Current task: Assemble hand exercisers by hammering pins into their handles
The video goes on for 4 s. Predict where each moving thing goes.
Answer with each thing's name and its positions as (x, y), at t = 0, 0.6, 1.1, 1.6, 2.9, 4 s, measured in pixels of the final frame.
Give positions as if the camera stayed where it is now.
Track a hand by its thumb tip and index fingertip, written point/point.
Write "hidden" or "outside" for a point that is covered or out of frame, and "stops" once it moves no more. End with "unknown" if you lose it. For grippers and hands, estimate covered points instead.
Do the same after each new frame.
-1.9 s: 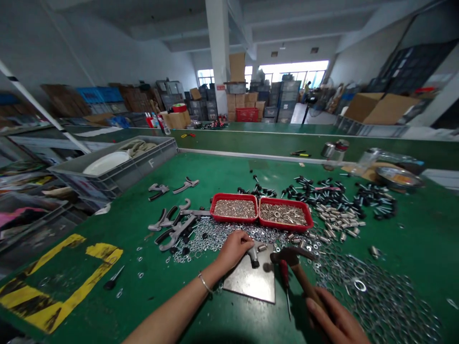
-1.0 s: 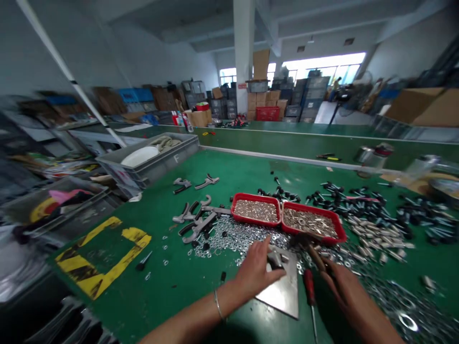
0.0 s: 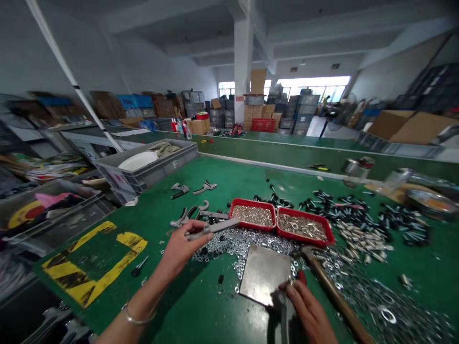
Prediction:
short grey and black exerciser handle: (285, 311) (290, 343) (291, 343) outside (269, 293) (269, 293)
hooked grey and black exerciser handle: (212, 228) (264, 317) (275, 306) (283, 325) (259, 272) (259, 272)
left hand: (210, 236)/(205, 231) (269, 273)/(276, 281) (281, 284)/(285, 286) (289, 330)/(293, 303) (293, 227)/(293, 230) (247, 246)/(247, 246)
right hand: (293, 303)/(287, 298) (290, 291)/(294, 305) (293, 294)/(293, 303) (290, 316)/(277, 310) (319, 232)/(313, 231) (283, 258)/(281, 261)

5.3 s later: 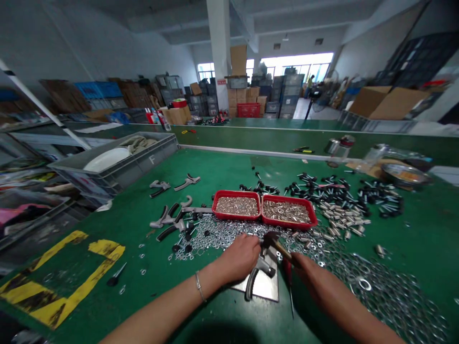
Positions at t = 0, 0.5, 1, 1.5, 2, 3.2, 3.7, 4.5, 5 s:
wooden-handled claw hammer: hidden (310, 294) (279, 271) (318, 250) (337, 271) stops
red-handled screwdriver: (290, 281) (290, 281) (290, 281) (290, 281) (279, 235) (271, 231) (287, 249) hidden hidden
short grey and black exerciser handle: (253, 278) (263, 267) (252, 269) (241, 255) (243, 258) (244, 258) (242, 272) stops
hooked grey and black exerciser handle: hidden (256, 251) (256, 261) (256, 272) (258, 269) stops
left hand: (258, 253)/(255, 256) (256, 270)/(250, 241) (255, 269)/(245, 236) (243, 257)/(244, 244) (248, 266)/(244, 253) (247, 263)/(242, 250) (232, 209)/(235, 209) (227, 201)/(230, 202) (237, 249)/(236, 252)

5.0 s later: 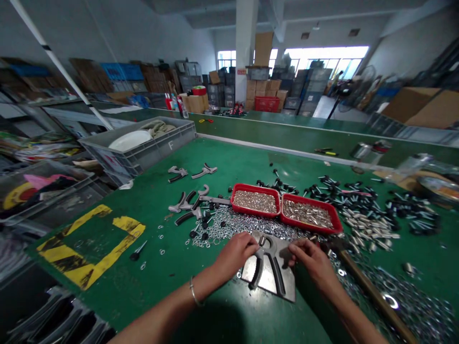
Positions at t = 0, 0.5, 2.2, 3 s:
wooden-handled claw hammer: (361, 279) (361, 279) (350, 267) (289, 265)
left hand: (257, 244)/(255, 247) (263, 251)/(261, 252) (246, 194)/(247, 197) (243, 233)/(245, 235)
right hand: (291, 241)/(292, 246) (294, 266)/(295, 272) (365, 287)/(376, 294) (314, 295)/(299, 270)

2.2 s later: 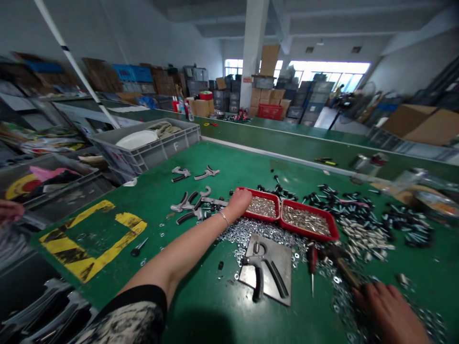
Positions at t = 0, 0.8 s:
wooden-handled claw hammer: (349, 276) (288, 268)
left hand: (249, 198)/(250, 200) (245, 235)/(247, 237)
right hand: (364, 298)/(375, 306) (312, 300)/(298, 275)

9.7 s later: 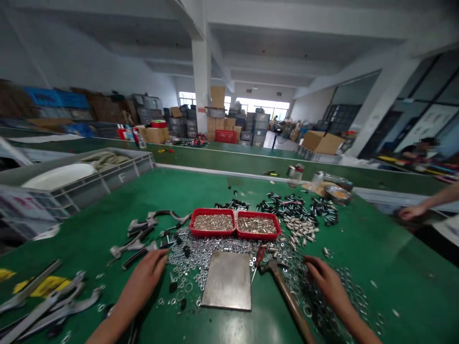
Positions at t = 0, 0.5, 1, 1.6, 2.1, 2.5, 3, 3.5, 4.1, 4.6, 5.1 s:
short grey and black exerciser handle: (133, 256) (133, 256) (133, 256) (133, 256) (133, 256) (133, 256) (133, 256) (157, 268) (193, 285) (219, 291) (237, 286)
small silver metal sleeve: hidden hidden hidden (232, 299) (233, 303) (230, 304) (227, 305) (243, 298) (240, 288) (237, 289) (241, 273)
left hand: (164, 260)/(167, 255) (130, 314)/(139, 304) (159, 300)/(163, 300) (229, 298)/(229, 295) (227, 306)/(227, 302) (224, 307)/(225, 305) (221, 305)/(223, 302) (162, 271)/(170, 268) (189, 289)/(193, 267) (227, 295)/(224, 281) (239, 275)/(238, 279)

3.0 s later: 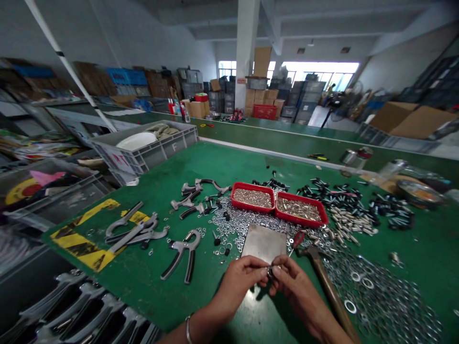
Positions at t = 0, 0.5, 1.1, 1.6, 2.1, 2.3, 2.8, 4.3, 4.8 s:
short grey and black exerciser handle: (191, 211) (210, 224) (241, 246) (262, 257) (283, 260) (259, 242) (278, 240) (271, 243) (272, 255)
small silver metal sleeve: (273, 271) (288, 271) (284, 261) (282, 261) (285, 249) (258, 220) (275, 229) (264, 224) (262, 232)
left hand: (267, 270)/(268, 268) (215, 227)/(219, 226) (237, 247)/(241, 231) (269, 263)/(266, 251) (285, 250)/(281, 253) (268, 226)/(269, 231) (285, 230)/(285, 234) (272, 225)/(271, 236) (272, 233)/(274, 236)
right hand: (275, 267)/(273, 265) (288, 277)/(284, 267) (285, 262)/(285, 259) (284, 262)/(284, 258) (301, 252)/(296, 252) (336, 250)/(331, 251) (320, 245)/(313, 241) (328, 185)/(325, 189) (287, 258)/(283, 249)

